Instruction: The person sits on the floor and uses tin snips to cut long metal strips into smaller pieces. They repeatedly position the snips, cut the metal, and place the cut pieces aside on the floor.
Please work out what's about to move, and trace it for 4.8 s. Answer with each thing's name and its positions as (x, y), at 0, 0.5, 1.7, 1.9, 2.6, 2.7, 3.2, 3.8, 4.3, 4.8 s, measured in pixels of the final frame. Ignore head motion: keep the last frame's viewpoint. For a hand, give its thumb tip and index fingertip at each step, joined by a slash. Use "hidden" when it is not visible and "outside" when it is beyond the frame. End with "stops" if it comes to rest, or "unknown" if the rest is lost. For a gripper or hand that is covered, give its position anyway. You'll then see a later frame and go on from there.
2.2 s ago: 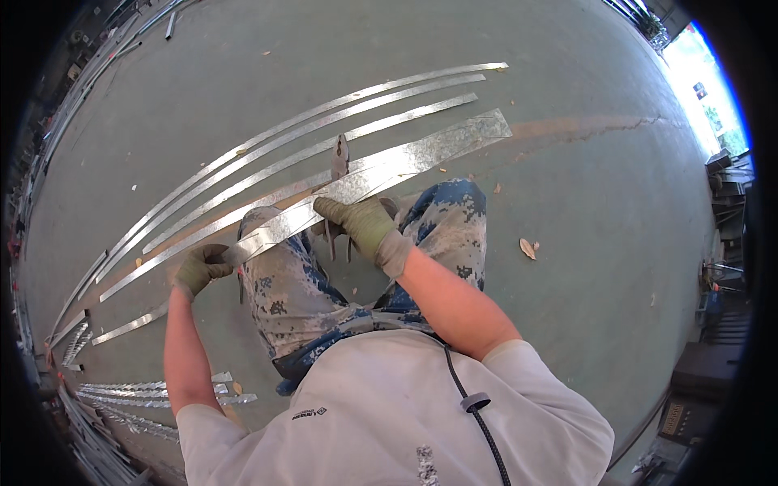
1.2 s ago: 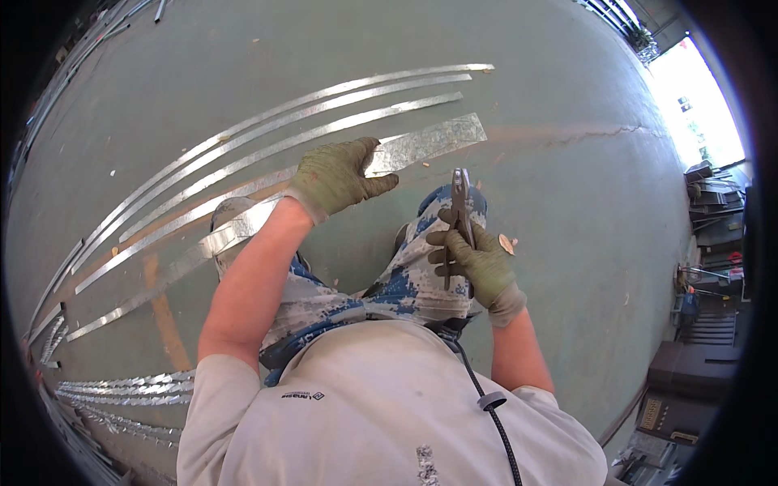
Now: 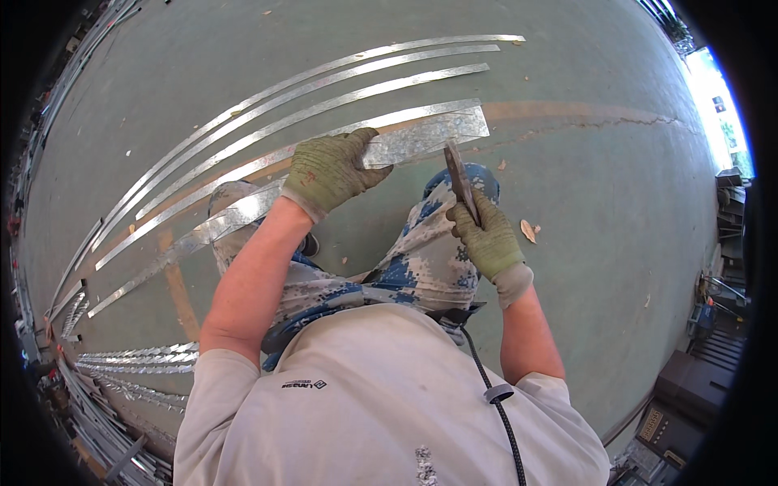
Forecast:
wide galvanized metal strip: (260, 203) (260, 201) (260, 199) (257, 198) (259, 195) (257, 197) (258, 196) (257, 198) (260, 197) (276, 194)
metal pliers-like snips: (461, 182) (459, 181) (461, 183) (459, 185) (459, 179) (460, 177) (460, 183) (467, 175) (472, 172) (480, 170)
left hand: (387, 172)/(367, 134) (380, 172)/(367, 138) (376, 173)/(362, 141) (373, 175)/(360, 141) (367, 177)/(356, 140) (371, 175)/(360, 140) (376, 173)/(361, 142) (379, 171)/(360, 139) (387, 168)/(366, 141) (390, 167)/(374, 133)
right hand: (457, 208)/(457, 195) (451, 203)/(446, 210) (454, 205)/(446, 213) (456, 210)/(442, 219) (472, 205)/(448, 224) (472, 203)/(447, 221) (461, 203)/(435, 207) (460, 196)/(448, 189) (463, 189)/(457, 185) (466, 188)/(471, 190)

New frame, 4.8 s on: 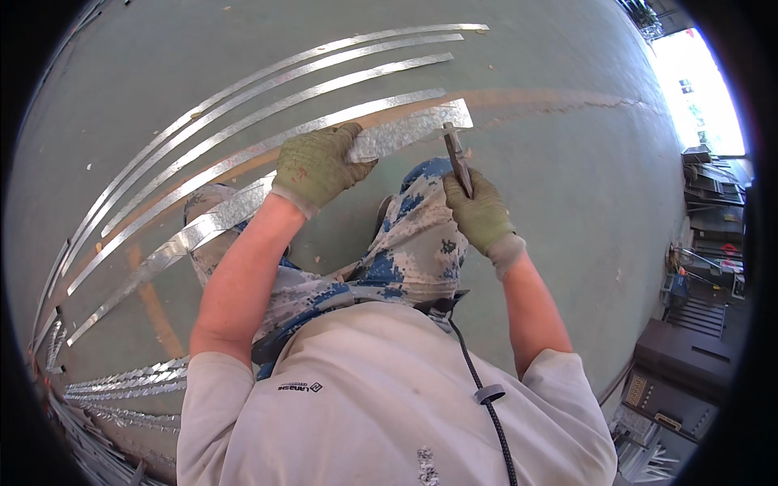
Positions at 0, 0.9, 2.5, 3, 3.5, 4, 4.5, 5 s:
wide galvanized metal strip: (253, 198) (258, 191) (229, 209) (238, 206) (260, 193) (275, 179) (268, 173) (258, 177)
metal pliers-like snips: (458, 162) (453, 153) (392, 192) (394, 187) (402, 178) (401, 164) (400, 159) (397, 179)
left hand: (371, 163)/(352, 128) (373, 158)/(352, 127) (346, 172)/(325, 137) (349, 170)/(334, 135) (355, 162)/(346, 136) (358, 153)/(352, 134) (360, 146)/(352, 127) (372, 150)/(357, 118)
right hand: (446, 180)/(449, 181) (441, 179)/(443, 182) (381, 212)/(379, 209) (381, 212)/(381, 212) (391, 201)/(397, 204) (395, 188)/(408, 187) (395, 182)/(407, 179) (387, 195)/(392, 193)

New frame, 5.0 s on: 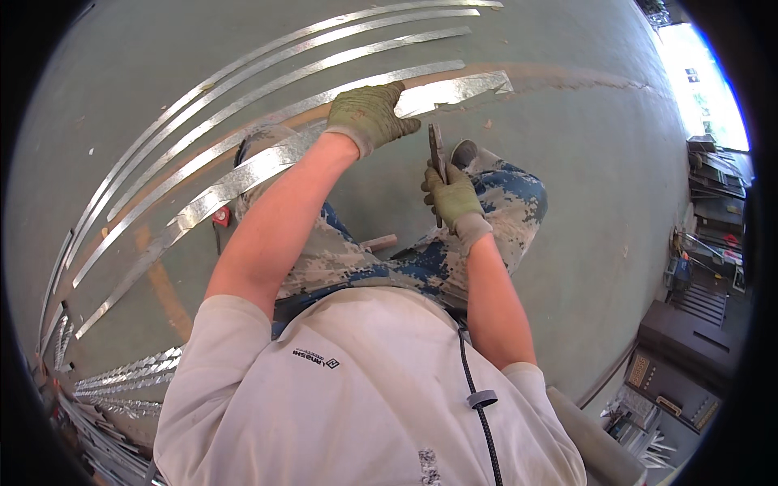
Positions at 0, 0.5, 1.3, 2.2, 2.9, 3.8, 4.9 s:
wide galvanized metal strip: (289, 151) (284, 154) (284, 155) (261, 167) (253, 168) (260, 164) (279, 153)
metal pliers-like snips: (436, 154) (436, 145) (430, 148) (433, 153) (434, 149) (453, 139) (447, 135)
left hand: (418, 124)/(398, 89) (414, 101)/(399, 89) (411, 104)/(395, 92) (404, 104)/(397, 107) (397, 100)/(393, 103) (409, 96)/(403, 101) (417, 104)/(406, 107)
right hand: (427, 171)/(429, 169) (428, 165)/(431, 159) (424, 164)/(422, 165) (426, 166)/(419, 184) (435, 165)/(413, 174) (450, 157)/(463, 141) (450, 163)/(458, 152)

